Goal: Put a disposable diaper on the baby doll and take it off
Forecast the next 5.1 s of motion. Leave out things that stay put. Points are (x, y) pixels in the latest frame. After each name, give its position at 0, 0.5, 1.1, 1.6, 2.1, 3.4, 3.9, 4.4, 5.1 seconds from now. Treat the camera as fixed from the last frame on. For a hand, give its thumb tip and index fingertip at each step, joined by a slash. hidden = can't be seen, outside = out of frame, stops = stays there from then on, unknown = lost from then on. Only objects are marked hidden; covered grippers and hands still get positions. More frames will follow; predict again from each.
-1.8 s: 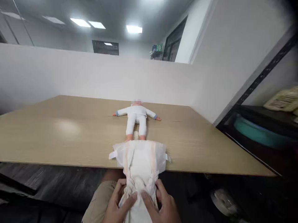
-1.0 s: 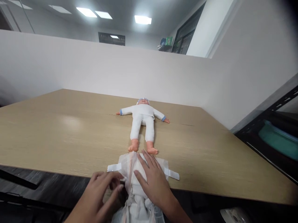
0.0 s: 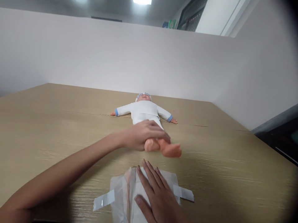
white disposable diaper: (141, 201) (139, 166) (138, 142) (139, 151) (139, 151) (145, 122) (144, 120) (144, 135) (144, 139)
baby doll in white outfit: (145, 116) (148, 109) (143, 110) (143, 115) (143, 115) (145, 113) (144, 112) (145, 122) (144, 125)
left hand: (159, 146)/(168, 144) (156, 113)/(164, 100) (156, 120)/(166, 108) (147, 142)/(158, 128) (113, 148)/(128, 143) (139, 108)/(136, 110) (141, 106)/(138, 109) unknown
right hand: (137, 197)/(137, 167) (134, 134)/(135, 124) (147, 128)/(145, 127) (156, 138)/(152, 120) (165, 148)/(152, 146) (157, 113)/(155, 116) (150, 109)/(149, 113) (155, 127)/(153, 125) (167, 139)/(172, 141)

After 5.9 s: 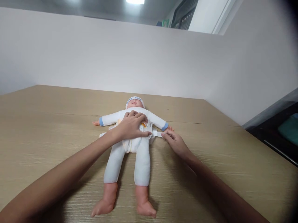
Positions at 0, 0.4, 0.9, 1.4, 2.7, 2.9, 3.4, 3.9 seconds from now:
white disposable diaper: (135, 139) (134, 139) (133, 140) (132, 139) (132, 133) (128, 133) (128, 134) (131, 135)
baby doll in white outfit: (134, 124) (133, 124) (133, 123) (133, 123) (130, 120) (127, 120) (130, 121) (132, 121)
left hand: (151, 134)/(147, 122) (151, 134)/(149, 122) (152, 136)/(149, 122) (151, 136)/(148, 122) (109, 128)/(111, 125) (110, 132)/(106, 130) (111, 119)/(106, 127) (122, 116)/(121, 117)
right hand: (162, 133)/(165, 139) (162, 117)/(165, 125) (156, 136)/(165, 141) (143, 119)/(151, 127) (148, 126)/(141, 119) (130, 120)/(126, 120) (119, 125)/(119, 120) (122, 117)/(121, 112)

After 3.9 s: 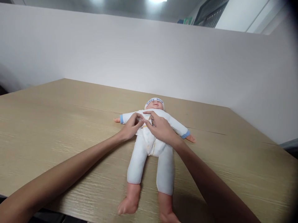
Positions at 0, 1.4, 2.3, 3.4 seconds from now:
left hand: (146, 118)/(143, 119) (151, 150)/(147, 149) (148, 146)/(140, 136) (135, 139)/(136, 136)
right hand: (146, 120)/(143, 114) (157, 157)/(157, 152) (163, 149)/(169, 146) (177, 153)/(174, 147)

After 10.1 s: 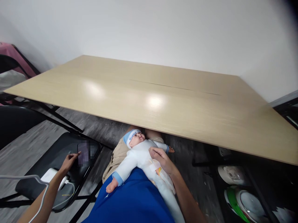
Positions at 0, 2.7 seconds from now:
left hand: (81, 150)/(77, 155) (85, 155)/(76, 158)

